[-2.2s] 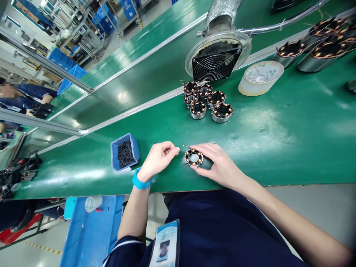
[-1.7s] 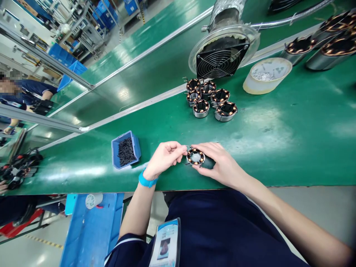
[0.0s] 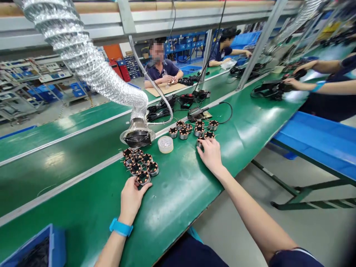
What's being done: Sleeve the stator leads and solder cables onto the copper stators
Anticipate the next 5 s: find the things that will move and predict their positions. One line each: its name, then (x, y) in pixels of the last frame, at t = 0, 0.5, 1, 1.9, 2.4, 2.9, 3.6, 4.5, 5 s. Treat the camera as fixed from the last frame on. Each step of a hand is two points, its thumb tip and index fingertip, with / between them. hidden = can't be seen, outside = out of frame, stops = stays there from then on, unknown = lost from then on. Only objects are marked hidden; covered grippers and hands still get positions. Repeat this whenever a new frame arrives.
copper-wound stator: (201, 143) (161, 206) (142, 229) (137, 238) (140, 235) (140, 235) (138, 238) stops
left hand: (152, 181)/(141, 181) (147, 217)/(146, 212) (135, 217)/(138, 214) (127, 215)/(129, 217) unknown
right hand: (200, 146)/(198, 142) (166, 214)/(159, 213) (137, 240)/(146, 211) (137, 247)/(135, 227) (137, 248)/(135, 226) (137, 248)/(134, 224) (137, 249)/(135, 226) stops

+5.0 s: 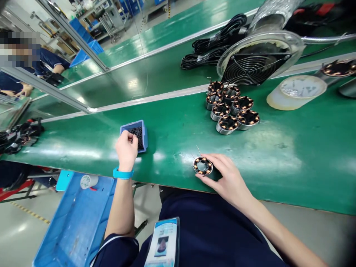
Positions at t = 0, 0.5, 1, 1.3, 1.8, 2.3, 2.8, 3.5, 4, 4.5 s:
small black sleeves: (132, 139) (157, 146) (189, 163) (189, 164) (188, 163) (189, 163) (193, 165) (188, 150) (193, 153) (190, 149)
left hand: (135, 136)/(134, 139) (156, 146)/(153, 142) (184, 164)/(183, 163) (186, 167)/(186, 164) (185, 166)/(183, 163) (184, 167)/(185, 164) (190, 168)/(190, 164) (186, 147)/(185, 148) (191, 151)/(188, 150) (189, 150)/(184, 145)

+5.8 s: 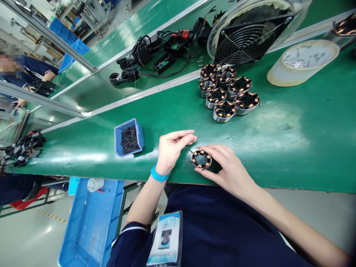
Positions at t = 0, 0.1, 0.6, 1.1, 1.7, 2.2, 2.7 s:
copper-wound stator: (201, 159) (201, 159) (201, 159) (201, 159) (206, 161) (209, 163) (210, 162)
left hand: (195, 135)/(193, 131) (195, 136)/(194, 131) (196, 140)/(198, 133) (199, 145)/(196, 150) (195, 145)/(196, 147) (203, 154)/(198, 165) (199, 165)/(196, 175)
right hand: (197, 166)/(197, 149) (197, 166)/(197, 149) (197, 166)/(197, 149) (198, 167)/(198, 150) (204, 168)/(198, 151) stops

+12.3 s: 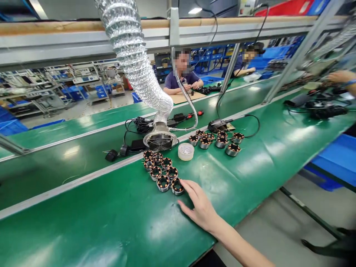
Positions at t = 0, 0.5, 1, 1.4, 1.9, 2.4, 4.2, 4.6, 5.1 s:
black cable bundle with housings and red plugs: (139, 137) (139, 137) (139, 137) (139, 137) (128, 144) (119, 146) (111, 153) (104, 153) (103, 156)
right hand: (181, 199)/(180, 181) (181, 199)/(179, 181) (175, 206)/(175, 186) (174, 206)/(175, 184) (174, 202)/(174, 184) (179, 201)/(178, 190) outside unknown

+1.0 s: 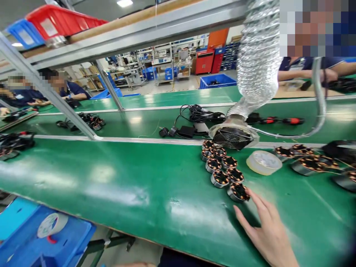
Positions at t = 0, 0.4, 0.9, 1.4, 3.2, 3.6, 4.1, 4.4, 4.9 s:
black cable bundle with housings and red plugs: (195, 125) (195, 125) (185, 126) (180, 125) (171, 128) (163, 126) (161, 128) (157, 127) (141, 128)
left hand: (153, 262)/(154, 247) (146, 144)/(148, 144) (165, 135)/(159, 130) (150, 131)/(147, 132) (176, 124)/(177, 115) (167, 117)/(171, 113) (160, 121)/(167, 114) (158, 123)/(160, 117) (126, 123)/(120, 115)
right hand: (235, 207)/(247, 189) (234, 206)/(248, 188) (236, 203)/(248, 187) (245, 206)/(258, 196) (157, 210)/(158, 208) unknown

